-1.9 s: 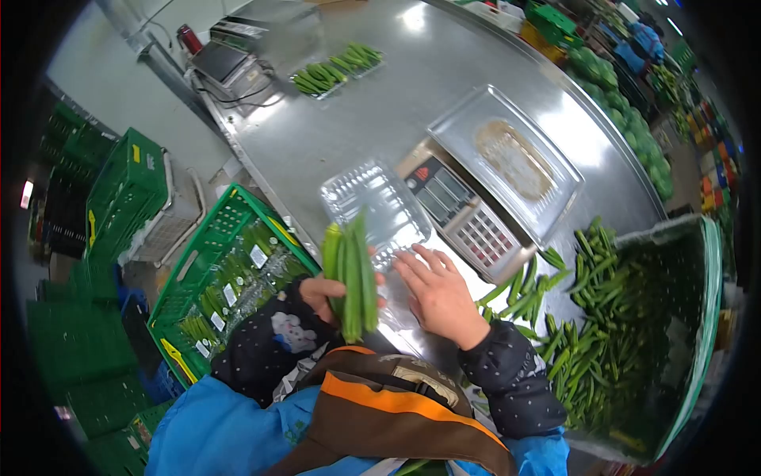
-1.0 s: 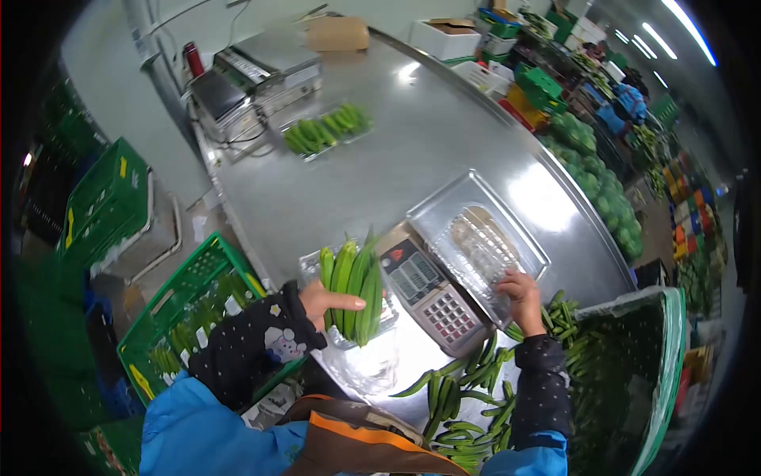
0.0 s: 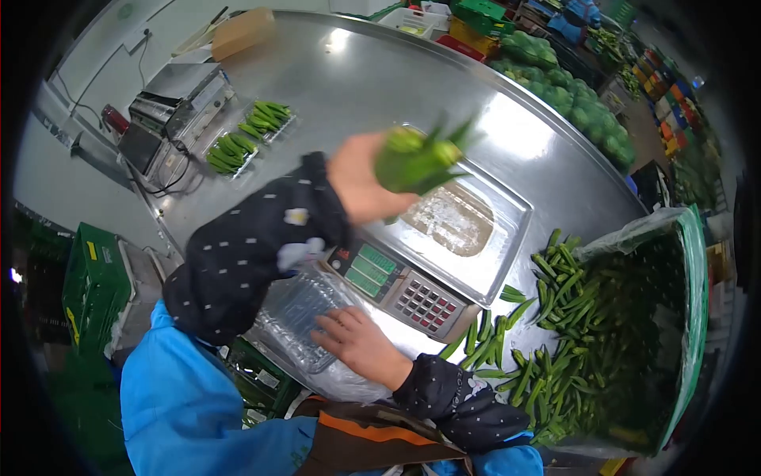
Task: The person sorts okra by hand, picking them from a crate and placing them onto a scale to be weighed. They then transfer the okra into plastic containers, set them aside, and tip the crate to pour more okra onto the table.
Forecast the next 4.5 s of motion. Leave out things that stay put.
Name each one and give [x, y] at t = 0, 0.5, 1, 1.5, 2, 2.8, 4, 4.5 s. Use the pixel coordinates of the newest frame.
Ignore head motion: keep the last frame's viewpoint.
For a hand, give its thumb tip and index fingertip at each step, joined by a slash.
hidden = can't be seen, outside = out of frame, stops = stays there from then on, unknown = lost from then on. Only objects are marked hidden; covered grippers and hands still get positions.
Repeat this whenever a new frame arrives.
large bunch of okra pods: [419, 161] [477, 233] [467, 234] stops
okra pod: hidden hidden [483, 225] [498, 235] outside hidden hidden hidden
curved okra pod: hidden hidden hidden hidden hidden [491, 414] [474, 422] hidden
left hand: [416, 197]/[423, 150] [456, 273]/[498, 211] [445, 224]/[462, 185] [470, 223]/[485, 196] [484, 287]/[496, 279] [478, 417]/[480, 408] [476, 416]/[476, 413] [471, 424]/[472, 416]
right hand: [338, 349]/[320, 332] [451, 381]/[445, 367] [514, 268]/[518, 261] [521, 270]/[525, 265] outside [500, 425]/[507, 418] [494, 415]/[486, 405] outside

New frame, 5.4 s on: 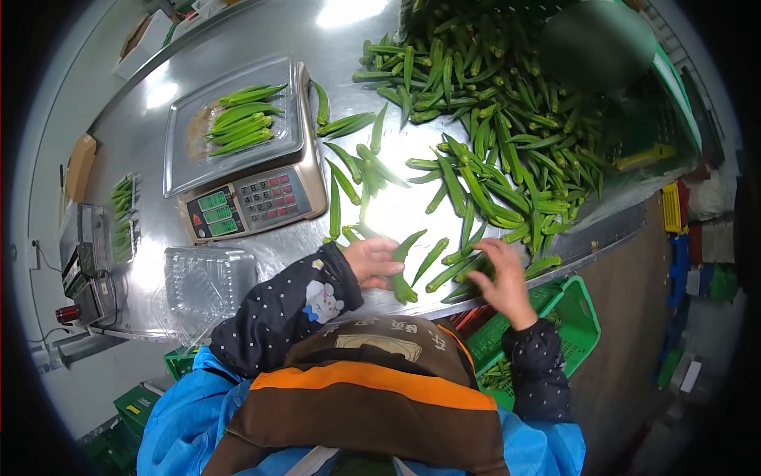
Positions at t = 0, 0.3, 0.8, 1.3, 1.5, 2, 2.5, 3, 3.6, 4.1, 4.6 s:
okra pod: [472, 282] [529, 321] hidden hidden hidden hidden hidden hidden hidden hidden hidden
curved okra pod: [401, 258] [408, 289] [400, 281] [459, 277] [458, 272] [467, 254] [589, 342] hidden hidden hidden hidden
okra pod: hidden [384, 250] [384, 250] [384, 250] [395, 245] [413, 276] [586, 345] hidden hidden hidden hidden
pair of okra pods: hidden hidden hidden hidden hidden [356, 252] [356, 252] [361, 256] [510, 306] hidden hidden
okra pod: hidden hidden hidden hidden hidden hidden hidden hidden [330, 277] [385, 274] [582, 361]
left hand: [401, 265]/[401, 253] [414, 291]/[415, 286] [366, 248]/[381, 236] [357, 241]/[367, 231] [371, 244]/[372, 234] [390, 269]/[395, 287] [330, 252]/[348, 241] [341, 267]/[349, 251] [320, 236]/[309, 218] [387, 291]/[379, 283] [358, 204]/[348, 165]
right hand: [481, 268]/[480, 244] [523, 334]/[523, 320] [419, 293]/[429, 287] [450, 289]/[449, 276] [442, 273]/[437, 262] [438, 258]/[429, 259] [573, 346]/[583, 336] [370, 257]/[372, 243] [506, 327]/[507, 301] [505, 311]/[502, 303] [570, 368]/[583, 360]

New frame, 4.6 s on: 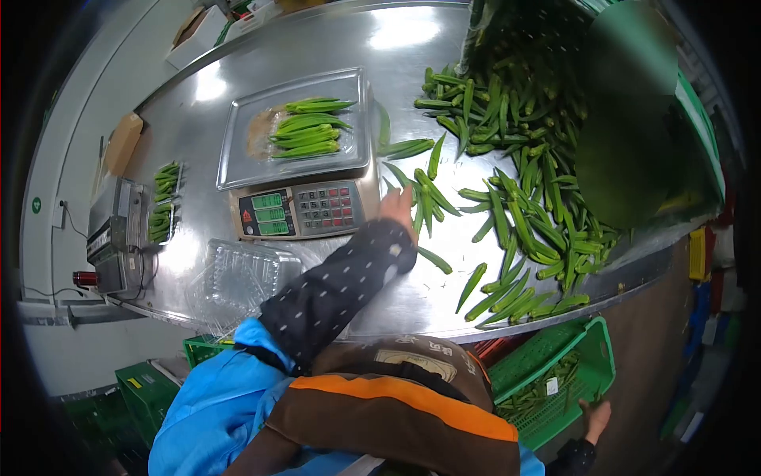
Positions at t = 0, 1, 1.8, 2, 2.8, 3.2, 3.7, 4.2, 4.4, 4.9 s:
small handful of okra pods: [433, 196] [434, 194] [437, 203] [431, 192] [555, 353] hidden hidden hidden hidden hidden
okra pod: hidden [408, 284] [407, 271] [406, 283] [406, 279] [401, 277] [409, 275] [491, 300] [511, 326] [494, 342]
long okra pod: hidden hidden hidden hidden hidden [392, 312] [442, 328] [442, 328] [448, 326] [486, 337]
dark okra pod: hidden hidden hidden hidden hidden [498, 312] [479, 287] [527, 283] [541, 309] [524, 316]
left hand: [411, 225]/[407, 187] [409, 282]/[412, 258] [416, 288]/[415, 292] [399, 286]/[403, 286] [403, 296]/[395, 280] [390, 287]/[401, 281] [402, 283]/[416, 280] [423, 323]/[420, 306] [418, 334]/[420, 321] [447, 323]/[461, 333]
right hand: [584, 404]/[597, 397] [437, 197]/[442, 185] [431, 219]/[439, 212] [437, 206]/[450, 196] [546, 351]/[550, 350] [476, 319]/[475, 317] [457, 299]/[456, 290] [506, 282]/[505, 274] [524, 314]/[520, 307] [507, 324]/[497, 313]

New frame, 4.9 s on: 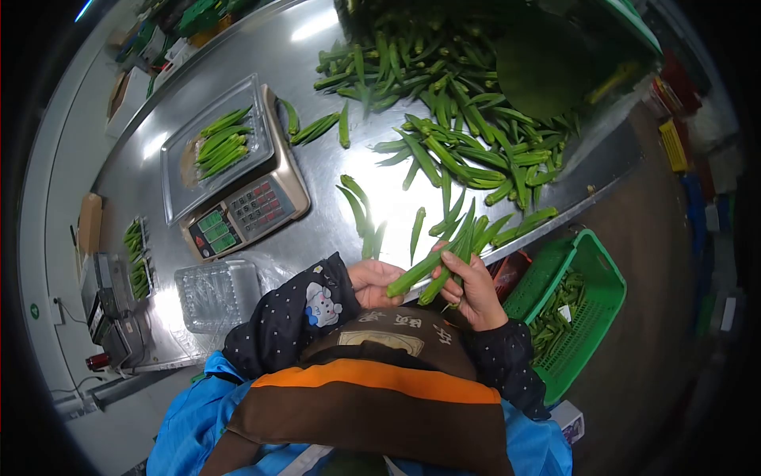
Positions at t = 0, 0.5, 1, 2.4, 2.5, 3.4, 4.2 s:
okra pod: [440, 278] [456, 281] [564, 337] hidden hidden hidden hidden
long okra pod: [416, 273] [432, 282] [560, 338] hidden hidden hidden hidden
dark okra pod: [465, 242] [486, 247] hidden hidden hidden hidden hidden
few okra pods: hidden hidden [496, 232] [467, 245] [465, 243] hidden hidden
left hand: [389, 274]/[412, 282] [412, 274]/[430, 286] [391, 267]/[399, 267] [395, 271]/[400, 269] [388, 273]/[394, 271] [369, 278]/[375, 273] [361, 275]/[367, 274]
right hand: [447, 255]/[435, 248] [458, 255]/[453, 262] [584, 326]/[582, 329] [487, 245]/[476, 239] [480, 241]/[473, 237] [489, 197]/[497, 184] [423, 163]/[425, 150]

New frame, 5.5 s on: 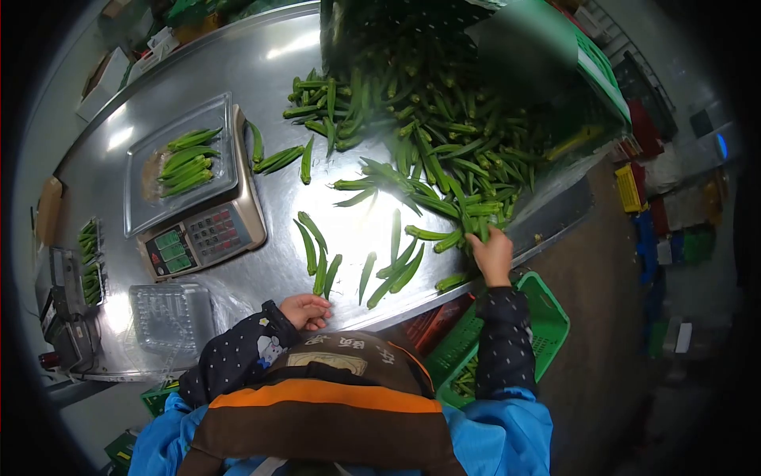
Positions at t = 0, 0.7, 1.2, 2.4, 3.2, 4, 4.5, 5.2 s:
short okra pod: [483, 230] [496, 248] hidden hidden hidden hidden hidden hidden
small bunch of okra pods: hidden hidden [462, 184] [435, 193] [174, 177] [124, 180] [125, 182] [173, 148]
left hand: [323, 308]/[329, 307] [318, 306]/[323, 302] [304, 309]/[309, 305] [290, 314]/[294, 309] [291, 320]/[297, 306] [217, 338]/[225, 326] [121, 245]/[120, 226] [164, 183]/[160, 166]
right hand: [473, 235]/[485, 228] [485, 258]/[499, 251] [458, 197]/[471, 193] [444, 215]/[446, 198] [244, 179]/[247, 172] [163, 150]/[172, 141] [222, 139]/[217, 124] [214, 134]/[209, 127]

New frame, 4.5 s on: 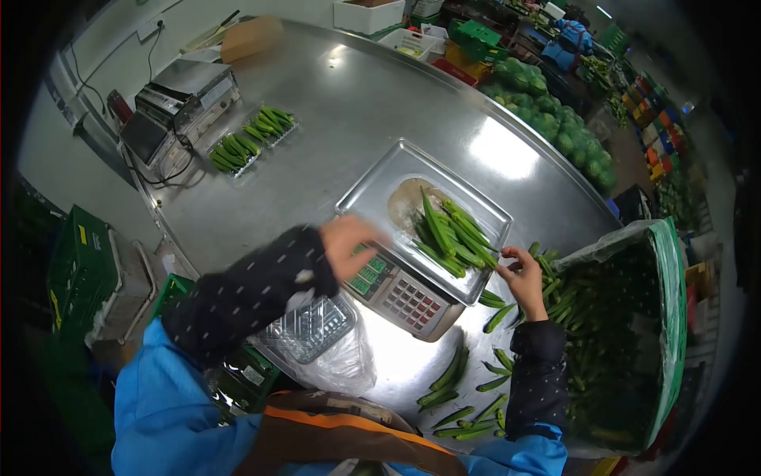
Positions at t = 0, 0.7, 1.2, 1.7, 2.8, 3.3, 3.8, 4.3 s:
large bunch of okra pods: [454, 237] [454, 237] [454, 237] [454, 237] [444, 238] [273, 206] [212, 206] [201, 199]
clear plastic tray: [451, 237] [451, 237] [451, 237] [451, 237] [440, 235] [274, 206] [213, 207] [201, 200]
small bunch of okra pods: [438, 226] [467, 230] [450, 236] [450, 236] [442, 236] [269, 206] [210, 206] [199, 199]
left hand: [371, 257]/[388, 242] [436, 243]/[450, 231] [406, 239]/[415, 223] [366, 247]/[374, 238] [390, 224]/[388, 217] [223, 207]/[230, 199] [182, 202]/[182, 196] [204, 218]/[177, 196]
right hand: [497, 268]/[503, 252] [495, 256]/[497, 246] [531, 310]/[531, 305] [494, 322]/[510, 322] [473, 276]/[480, 275] [299, 234]/[305, 229] [222, 222]/[228, 218] [201, 198]/[204, 193]

